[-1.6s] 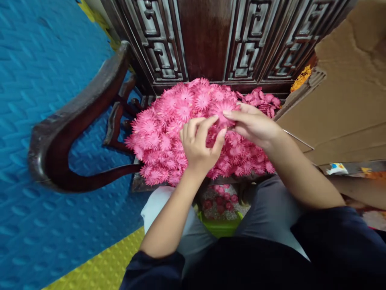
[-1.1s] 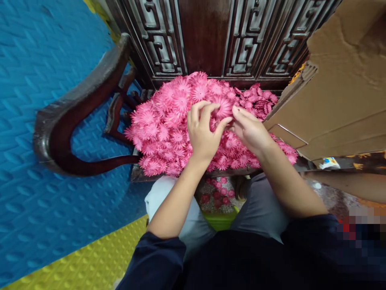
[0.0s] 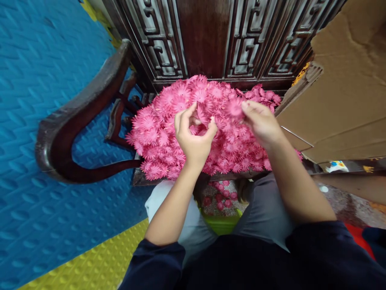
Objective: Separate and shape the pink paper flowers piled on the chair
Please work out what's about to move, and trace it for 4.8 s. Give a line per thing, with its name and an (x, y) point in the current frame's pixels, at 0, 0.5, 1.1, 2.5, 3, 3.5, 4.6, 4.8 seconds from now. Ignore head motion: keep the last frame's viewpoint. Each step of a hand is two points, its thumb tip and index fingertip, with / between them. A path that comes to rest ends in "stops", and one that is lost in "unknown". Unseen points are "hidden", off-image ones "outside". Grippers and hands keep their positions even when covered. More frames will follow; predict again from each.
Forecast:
pink paper flower: (235, 109) (256, 95) (221, 107) (217, 114) (217, 115) (220, 119) (216, 122) (216, 122)
left hand: (210, 118)/(197, 104) (211, 118)/(197, 103) (218, 122)/(205, 105) (223, 124)/(220, 122) (220, 124)/(219, 124) (219, 123)/(218, 125) (208, 117)/(205, 125) (207, 117)/(206, 125)
right hand: (243, 102)/(236, 113) (255, 93)/(253, 91) (224, 116)/(227, 117) (224, 123)/(224, 125) (223, 124)/(223, 126) (221, 126)/(223, 128) (225, 120)/(226, 125) (226, 119)/(226, 124)

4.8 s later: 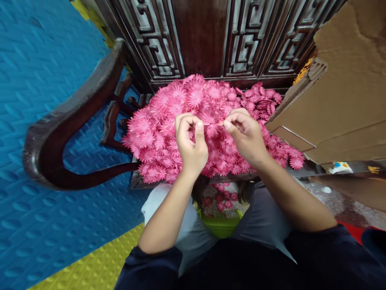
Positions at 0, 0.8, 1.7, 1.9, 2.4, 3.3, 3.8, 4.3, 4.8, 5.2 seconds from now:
pink paper flower: (213, 125) (210, 124) (211, 124) (217, 123) (222, 123) (222, 124) (215, 124) (223, 124) stops
left hand: (203, 121)/(202, 129) (192, 119)/(194, 127) (196, 115)/(198, 122) (209, 120)/(200, 118) (211, 122)/(209, 129) (212, 123)/(208, 132) (213, 122)/(210, 130) (225, 132)/(219, 131) (220, 130)/(219, 123) (227, 134)/(220, 125)
right hand: (223, 122)/(224, 127) (224, 122)/(223, 127) (225, 123)/(224, 126) (226, 122)/(225, 126) (231, 118)/(230, 125) (232, 118)/(233, 124) (217, 127)/(222, 126) (223, 128)/(228, 132) (227, 128)/(233, 132) (226, 127)/(230, 130)

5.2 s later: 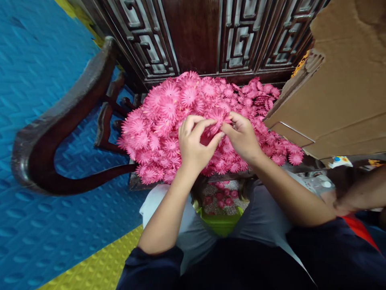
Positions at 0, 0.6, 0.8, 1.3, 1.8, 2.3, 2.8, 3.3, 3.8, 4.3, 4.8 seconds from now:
pink paper flower: (219, 120) (218, 122) (216, 127) (211, 126) (212, 128) (213, 129) (214, 128) (245, 103) (222, 119) (215, 122) (215, 127)
left hand: (222, 133)/(215, 123) (223, 132)/(214, 126) (222, 130)/(212, 130) (210, 126)/(208, 130) (211, 127)/(209, 130) (213, 129)/(211, 131) (210, 127)/(208, 132) (166, 117)/(168, 119) (177, 111)/(168, 101) (212, 123)/(205, 119) (178, 117)/(168, 113)
right hand: (222, 125)/(225, 129) (218, 123)/(225, 130) (218, 127)/(225, 132) (214, 127)/(219, 133) (217, 125)/(222, 132) (219, 125)/(222, 131) (216, 123)/(221, 130) (248, 96)/(251, 107) (226, 119)/(228, 125) (218, 125)/(224, 130) (219, 125)/(225, 131)

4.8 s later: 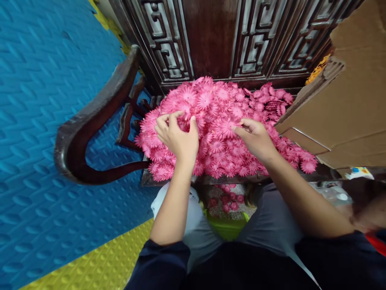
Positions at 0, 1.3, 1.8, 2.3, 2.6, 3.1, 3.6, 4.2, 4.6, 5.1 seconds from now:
pink layered paper flower: hidden hidden (238, 128) (229, 125) (229, 124) (233, 123) (234, 127) (228, 128) stops
left hand: (193, 119)/(185, 114) (216, 128)/(211, 120) (237, 134)/(235, 131) (230, 128)/(227, 121) (229, 128)/(226, 124) (235, 132)/(229, 125) (233, 131)/(231, 128) (223, 132)/(224, 131) (222, 130)/(222, 134) (225, 129)/(226, 128)

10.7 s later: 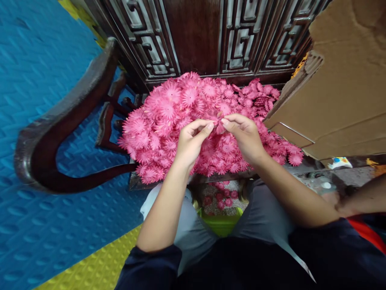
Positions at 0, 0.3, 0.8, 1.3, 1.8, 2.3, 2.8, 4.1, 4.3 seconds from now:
pink layered paper flower: (218, 122) (215, 122) (219, 121) (219, 122) (219, 119) (218, 121) (219, 123) (219, 132) (220, 131)
left hand: (216, 125)/(215, 124) (213, 124)/(214, 127) (205, 122)/(205, 126) (214, 121)/(211, 123) (207, 123)/(208, 126) (206, 126)/(209, 125) (216, 125)/(217, 129) (214, 126)/(214, 129) (218, 128)/(217, 131)
right hand: (221, 123)/(221, 122) (215, 129)/(217, 125) (227, 122)/(227, 121) (224, 123)/(222, 125) (229, 117)/(228, 121) (229, 117)/(229, 121) (223, 126)/(222, 123) (219, 129)/(223, 134) (220, 129)/(225, 132)

